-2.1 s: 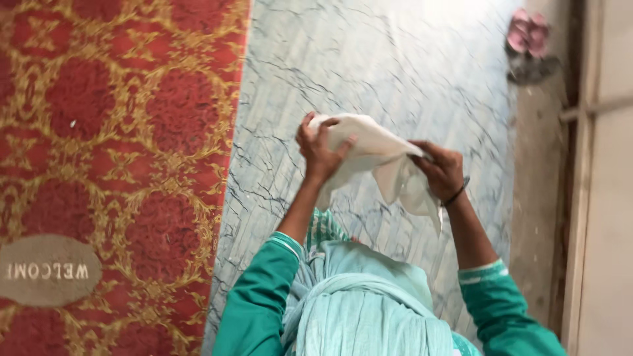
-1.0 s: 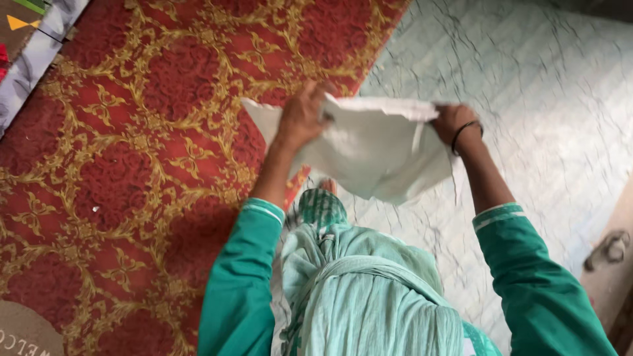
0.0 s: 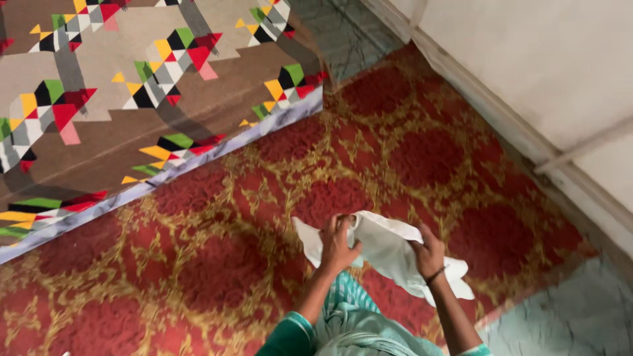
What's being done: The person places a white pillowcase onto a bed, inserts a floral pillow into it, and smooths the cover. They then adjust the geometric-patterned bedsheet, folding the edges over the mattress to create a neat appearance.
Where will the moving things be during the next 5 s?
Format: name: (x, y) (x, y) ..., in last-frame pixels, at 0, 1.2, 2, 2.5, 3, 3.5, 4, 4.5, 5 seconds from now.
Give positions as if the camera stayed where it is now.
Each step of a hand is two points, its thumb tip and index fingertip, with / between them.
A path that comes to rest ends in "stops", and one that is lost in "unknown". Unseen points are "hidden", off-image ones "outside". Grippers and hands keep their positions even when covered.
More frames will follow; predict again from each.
white pillowcase: (384, 250) outside outside outside outside outside outside outside outside
left hand: (361, 242)/(351, 217) outside outside outside outside outside outside outside outside
right hand: (413, 239)/(416, 224) outside outside outside outside outside outside outside outside

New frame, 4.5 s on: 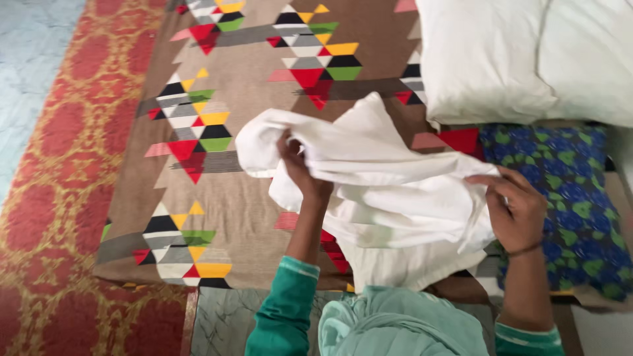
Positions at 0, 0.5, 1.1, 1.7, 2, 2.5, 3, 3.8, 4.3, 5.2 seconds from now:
white pillowcase: (381, 183) (373, 213) (397, 205) (388, 209) (378, 208) (373, 210) (387, 201) (386, 201) (369, 211) (365, 220)
blue floral pillow: (559, 208) (559, 208) (554, 199) (549, 191) (565, 192) (476, 199) (474, 202) (471, 202) (500, 198) (519, 192)
left hand: (313, 144)/(295, 129) (397, 223)/(390, 217) (442, 226)/(433, 212) (434, 243)/(426, 233) (427, 246)/(418, 233) (414, 237)/(396, 221) (426, 236)/(409, 220) (444, 233)/(440, 225) (427, 226)/(423, 221) (369, 135)/(358, 146)
right hand: (492, 190)/(476, 180) (454, 245)/(453, 231) (564, 221)/(605, 206) (580, 216)/(607, 216) (592, 218)/(599, 206) (533, 216)/(543, 209) (510, 211)/(527, 189) (510, 206)/(512, 200) (543, 219)/(545, 207) (609, 269)/(620, 257)

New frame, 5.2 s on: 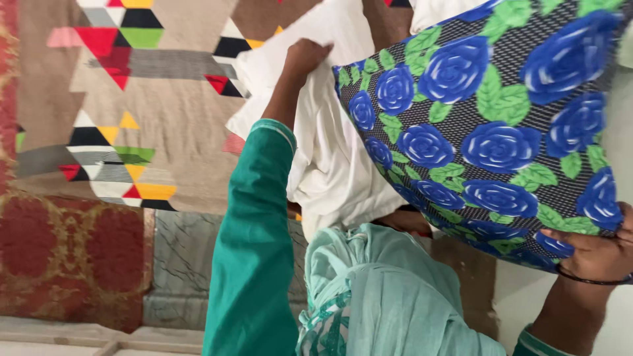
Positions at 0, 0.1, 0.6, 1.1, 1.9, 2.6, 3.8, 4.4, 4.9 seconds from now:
white pillowcase: (321, 148) (316, 138) (276, 143) (272, 98) (325, 109) (332, 108) (327, 133) (343, 75) (336, 76)
blue floral pillow: (485, 133) (462, 128) (376, 104) (361, 158) (435, 155) (441, 158) (444, 177) (381, 159) (390, 147)
left hand: (337, 45)/(323, 59) (333, 16)/(332, 34) (296, 3)/outside (325, 80)/(329, 70) (426, 177)/(429, 157) (383, 195)/(381, 185) (431, 165)/(439, 158) (315, 159)/(279, 154) (328, 149)/(311, 141)
right hand: (542, 222)/(556, 213) (527, 210)/(539, 204) (434, 144)/(440, 119) (360, 160)/(362, 143) (364, 161)/(369, 144) (367, 155)/(373, 138) (362, 167)/(370, 146) (393, 103)/(408, 82) (346, 172)/(353, 133)

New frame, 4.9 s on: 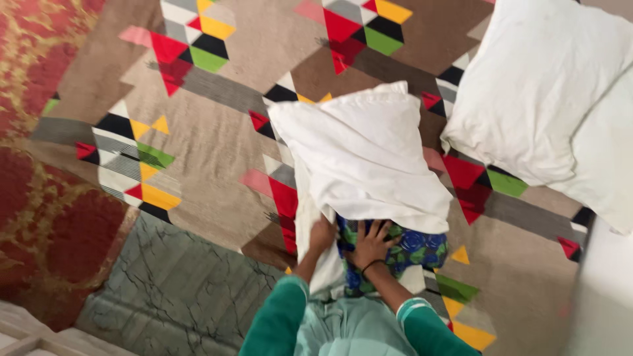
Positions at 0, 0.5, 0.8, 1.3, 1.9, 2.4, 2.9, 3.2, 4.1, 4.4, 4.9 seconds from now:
white pillowcase: (364, 158) (370, 174) (365, 176) (376, 176) (375, 191) (371, 189) (375, 198) (369, 178) (379, 205) (371, 196) (375, 201)
blue floral pillow: (396, 242) (426, 243) (396, 261) (380, 261) (382, 292) (390, 283) (391, 268) (381, 242) (386, 264) (379, 275) hidden
left hand: (336, 222)/(321, 208) (381, 286)/(372, 278) (339, 304)/(331, 293) (351, 244)/(357, 226) (337, 288)/(333, 281) (348, 306)/(338, 295) (339, 279)/(319, 273) (376, 281)/(377, 271) (439, 355)/(424, 325) (356, 319)/(342, 296) (312, 263)/(310, 251)
right hand: (347, 252)/(365, 216) (388, 192)/(401, 177) (344, 238)/(353, 218) (371, 261)/(375, 243) (401, 276)/(404, 271) (432, 257)/(442, 225) (422, 249)/(416, 241) (421, 201)/(409, 199) (422, 235)/(416, 230) (425, 265)/(439, 270) (464, 255)/(454, 244)

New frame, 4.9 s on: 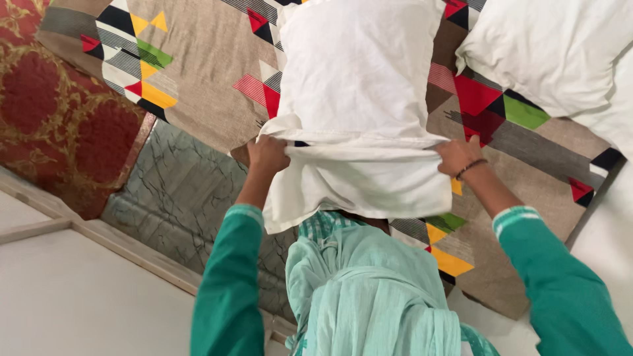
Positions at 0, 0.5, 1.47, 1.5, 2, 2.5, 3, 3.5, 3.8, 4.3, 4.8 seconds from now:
white pillowcase: (356, 99) (354, 94) (352, 90) (352, 91) (358, 91) (357, 106) (358, 98) (361, 83) (360, 84) (362, 86) (365, 82)
left hand: (284, 158)/(285, 148) (282, 132)/(267, 113) (310, 109)/(309, 107) (311, 104)/(309, 102) (313, 135)/(299, 117) (313, 193)/(320, 187) (309, 204)/(312, 197) (339, 128)/(341, 108) (341, 129)/(342, 117) (332, 117)/(328, 113) (321, 113)/(308, 95)
right hand: (443, 166)/(436, 156) (416, 156)/(423, 138) (410, 127)/(415, 122) (412, 123)/(417, 118) (396, 160)/(409, 141) (394, 200)/(390, 195) (385, 205)/(384, 201) (442, 147)/(432, 130) (431, 149)/(422, 142) (440, 144)/(446, 143) (442, 136)/(447, 133)

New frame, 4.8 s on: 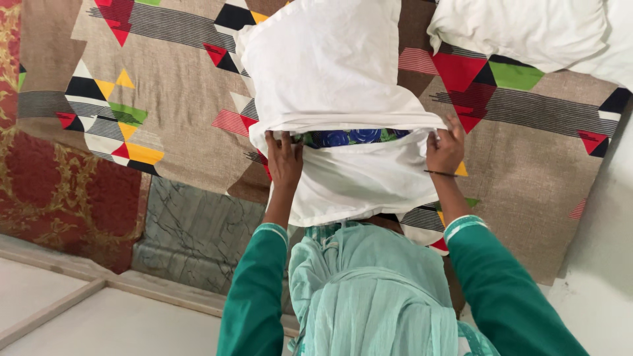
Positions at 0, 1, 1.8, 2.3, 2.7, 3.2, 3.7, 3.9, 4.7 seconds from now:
white pillowcase: (336, 101) (334, 103) (329, 103) (334, 110) (330, 113) (316, 118) (317, 99) (321, 91) (343, 69)
left hand: (301, 144)/(283, 130) (331, 134)/(326, 124) (294, 176)/(278, 175) (265, 211)/(259, 214) (275, 192)/(267, 196) (271, 197)/(267, 199) (244, 111)/(256, 117) (247, 74)/(266, 80) outside/(257, 3)
right hand: (430, 134)/(434, 131) (441, 131)/(448, 119) (387, 161)/(384, 155) (403, 179)/(403, 171) (410, 198)/(411, 193) (290, 220)/(289, 198) (325, 191)/(327, 180) (369, 209)/(364, 195) (453, 148)/(453, 135)

